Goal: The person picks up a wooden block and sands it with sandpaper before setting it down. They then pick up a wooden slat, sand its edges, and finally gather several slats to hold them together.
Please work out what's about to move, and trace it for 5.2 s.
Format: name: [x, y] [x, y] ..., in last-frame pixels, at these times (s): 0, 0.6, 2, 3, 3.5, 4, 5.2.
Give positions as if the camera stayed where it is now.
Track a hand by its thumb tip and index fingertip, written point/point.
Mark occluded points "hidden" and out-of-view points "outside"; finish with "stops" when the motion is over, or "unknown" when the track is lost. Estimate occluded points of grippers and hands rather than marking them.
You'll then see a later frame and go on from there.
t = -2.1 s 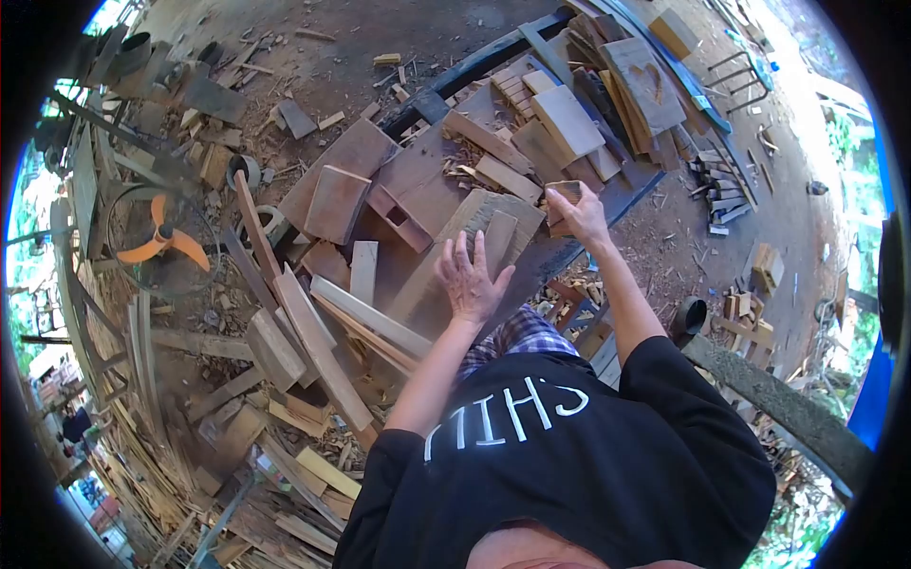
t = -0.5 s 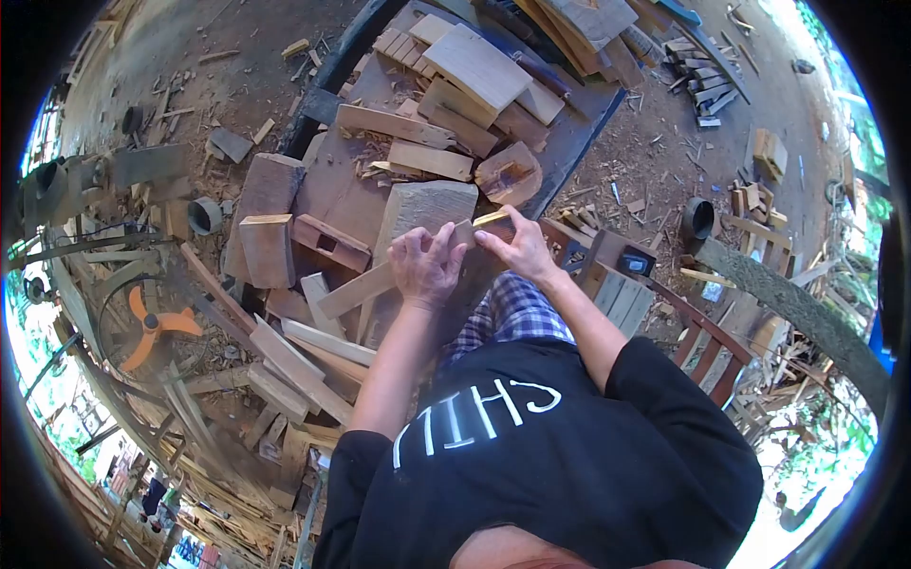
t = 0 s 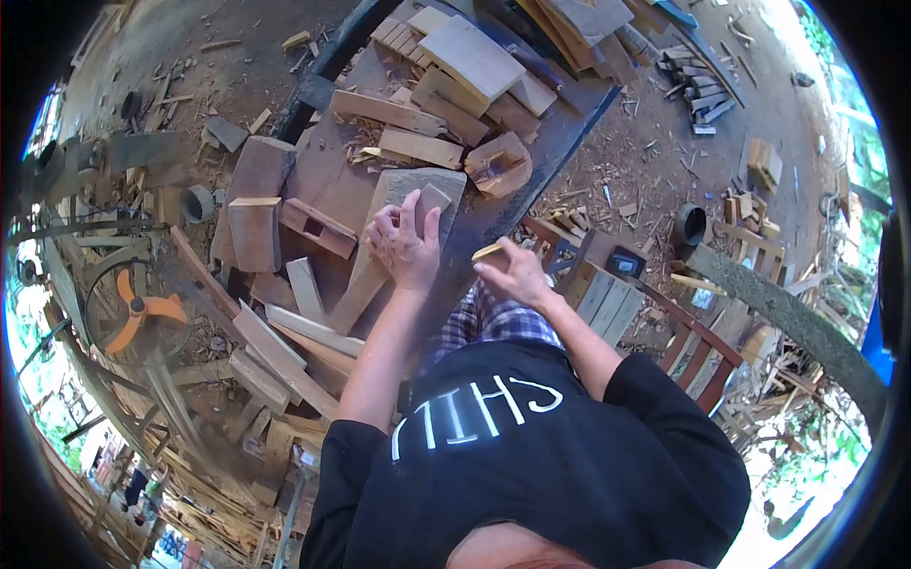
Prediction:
sanding block wrapped in sandpaper: [492, 262] [472, 216] [439, 225] [422, 168] [434, 223] [430, 206] [417, 189]
flat brown wooden slat: [390, 253] [413, 243] [410, 253] [415, 242] hidden hidden hidden
left hand: [435, 210]/[416, 192] [443, 274]/[376, 251] [435, 275]/[390, 245] [436, 278]/[394, 245] unknown
right hand: [476, 268]/[493, 252] [449, 221]/[470, 207] [392, 217]/[401, 195] [378, 172]/[388, 152] [392, 224]/[401, 206] [385, 213]/[393, 195] [370, 196]/[380, 178]

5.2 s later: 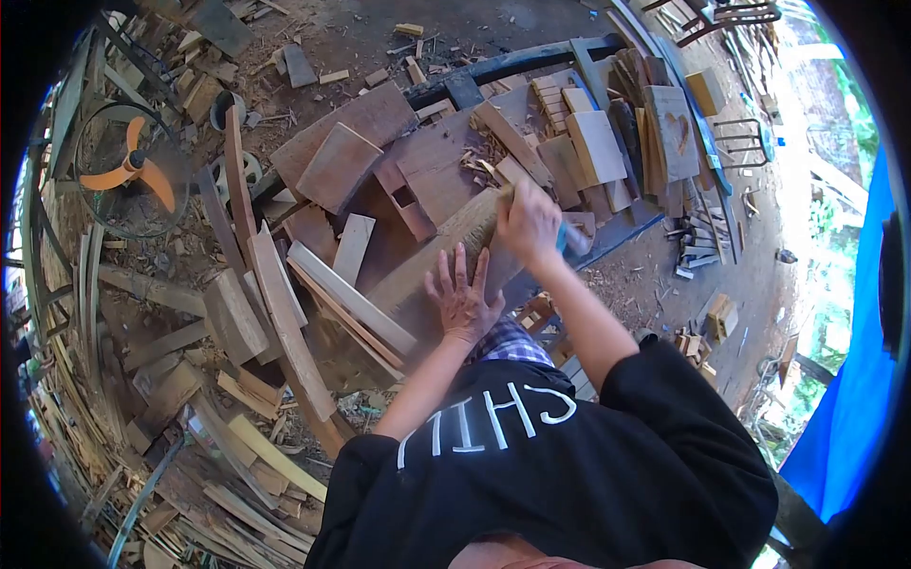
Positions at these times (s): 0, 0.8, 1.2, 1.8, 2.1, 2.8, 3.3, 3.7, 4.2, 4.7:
sanding block wrapped in sandpaper: [541, 218] [544, 207] [544, 201] [538, 237] [545, 203] [542, 201] [548, 190] [546, 199] [538, 252] [545, 235]
right hand: [498, 201]/[516, 193] [504, 185]/[524, 174] [509, 183]/[525, 173] [500, 216]/[516, 206] [504, 187]/[521, 179] [503, 183]/[521, 170] [511, 167]/[527, 165] [506, 178]/[526, 169] [503, 240]/[515, 228] [509, 214]/[526, 204]

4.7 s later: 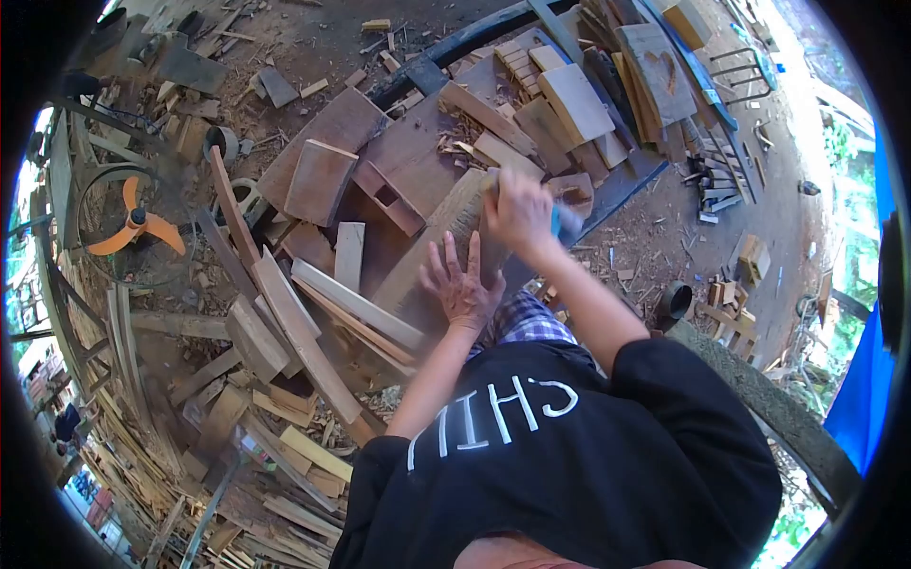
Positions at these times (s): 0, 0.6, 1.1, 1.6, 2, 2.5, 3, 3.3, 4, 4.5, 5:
sanding block wrapped in sandpaper: [531, 208] [549, 139] [540, 231] [531, 209] [532, 198] [537, 181] [528, 231] [539, 188] [541, 180] [537, 211] [527, 236]
right hand: [489, 193]/[504, 180] [507, 120]/[528, 114] [496, 222]/[509, 210] [485, 193]/[500, 180] [488, 183]/[503, 173] [498, 161]/[513, 154] [490, 217]/[505, 204] [498, 173]/[516, 162] [499, 164]/[518, 158] [494, 194]/[511, 185] [486, 223]/[502, 212]

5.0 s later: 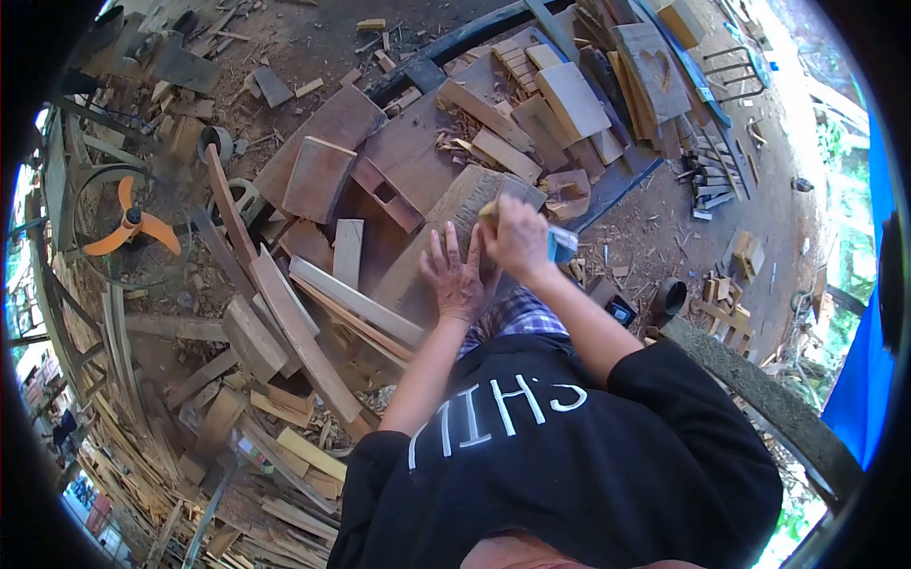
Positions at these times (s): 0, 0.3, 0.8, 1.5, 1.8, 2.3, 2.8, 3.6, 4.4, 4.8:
sanding block wrapped in sandpaper: [527, 230] [526, 226] [537, 207] [537, 221] [536, 230] [545, 183] [585, 185] [613, 209] [558, 161] [571, 170]
flat brown wooden slat: [485, 243] [486, 242] [491, 241] [489, 241] [491, 236] [494, 236] [500, 227] [501, 261] [524, 221] [508, 215]
left hand: [500, 268]/[478, 226] [499, 266]/[477, 226] [500, 268]/[478, 228] [500, 266]/[478, 226] [499, 266]/[478, 225] [499, 269]/[480, 229] [509, 245]/[486, 212] [535, 213]/[528, 219] [521, 178]/[529, 187] [536, 175]/[516, 189]
right hand: [486, 218]/[501, 207] [486, 216]/[501, 205] [498, 192]/[516, 184] [499, 204]/[514, 196] [500, 213]/[518, 204] [499, 170]/[517, 157] [592, 156]/[571, 171] [609, 192]/[597, 191] [559, 169]/[541, 158] [564, 165]/[568, 156]

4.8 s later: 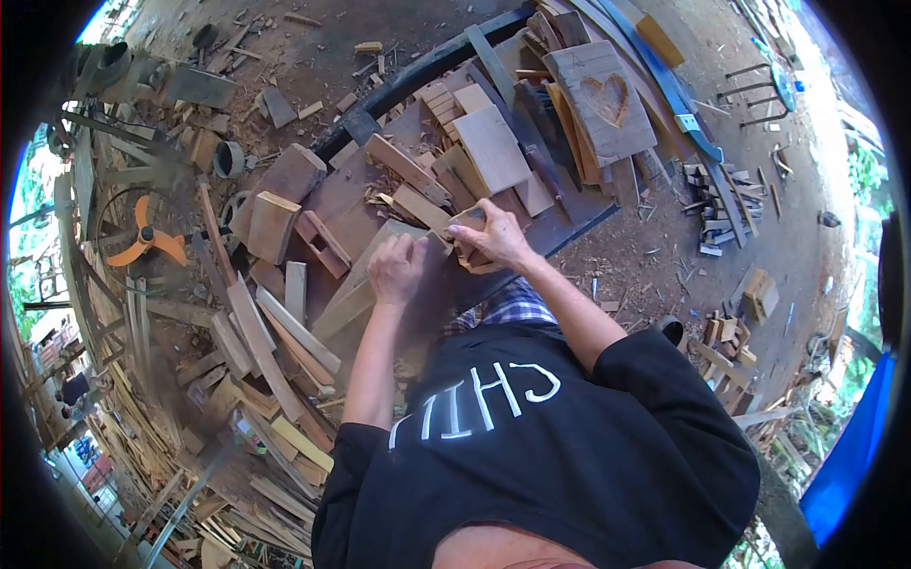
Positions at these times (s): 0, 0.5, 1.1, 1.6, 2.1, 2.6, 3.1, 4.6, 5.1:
sanding block wrapped in sandpaper: [467, 232] [449, 235] [441, 227] [432, 216] [439, 231] [425, 216] [475, 230] [478, 244] [437, 248]
flat brown wooden slat: [397, 277] [375, 278] [372, 280] [370, 281] [367, 279] [368, 281] [375, 278] [360, 289] [364, 289]
left hand: [426, 240]/[412, 250] [403, 216]/[396, 216] [399, 221]/[400, 222] [402, 225]/[402, 223] [400, 226]/[401, 224] [400, 227]/[401, 224] [402, 216]/[399, 217] [388, 239]/[387, 240] [385, 229]/[381, 227]
right hand: [451, 230]/[473, 215] [434, 220]/[448, 218] [421, 219]/[443, 215] [412, 207]/[435, 205] [424, 220]/[442, 220] [412, 207]/[434, 207] [460, 219]/[478, 220] [461, 243]/[468, 235] [413, 253]/[436, 239]

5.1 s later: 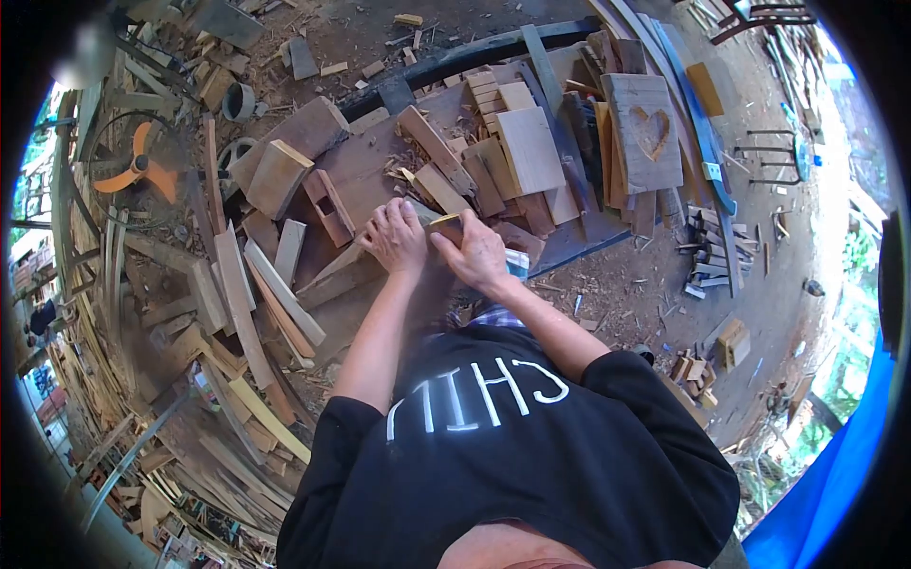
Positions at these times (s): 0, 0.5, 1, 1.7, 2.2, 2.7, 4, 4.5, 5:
sanding block wrapped in sandpaper: [458, 238] [442, 202] [440, 222] [434, 197] [496, 239] [521, 237] [464, 217] [464, 240] [478, 220]
left hand: [405, 206]/[399, 203] [401, 212]/[391, 198] [399, 215]/[394, 203] [401, 212]/[394, 203] [397, 207]/[387, 198] [429, 222]/[416, 219] [413, 207]/[402, 199] stops
right hand: [433, 237]/[457, 228] [416, 199]/[439, 191] [414, 216]/[438, 206] [408, 194]/[429, 183] [475, 242]/[495, 234] [504, 240]/[522, 232] [432, 206]/[457, 197] [434, 228]/[453, 221] [444, 207]/[465, 201]

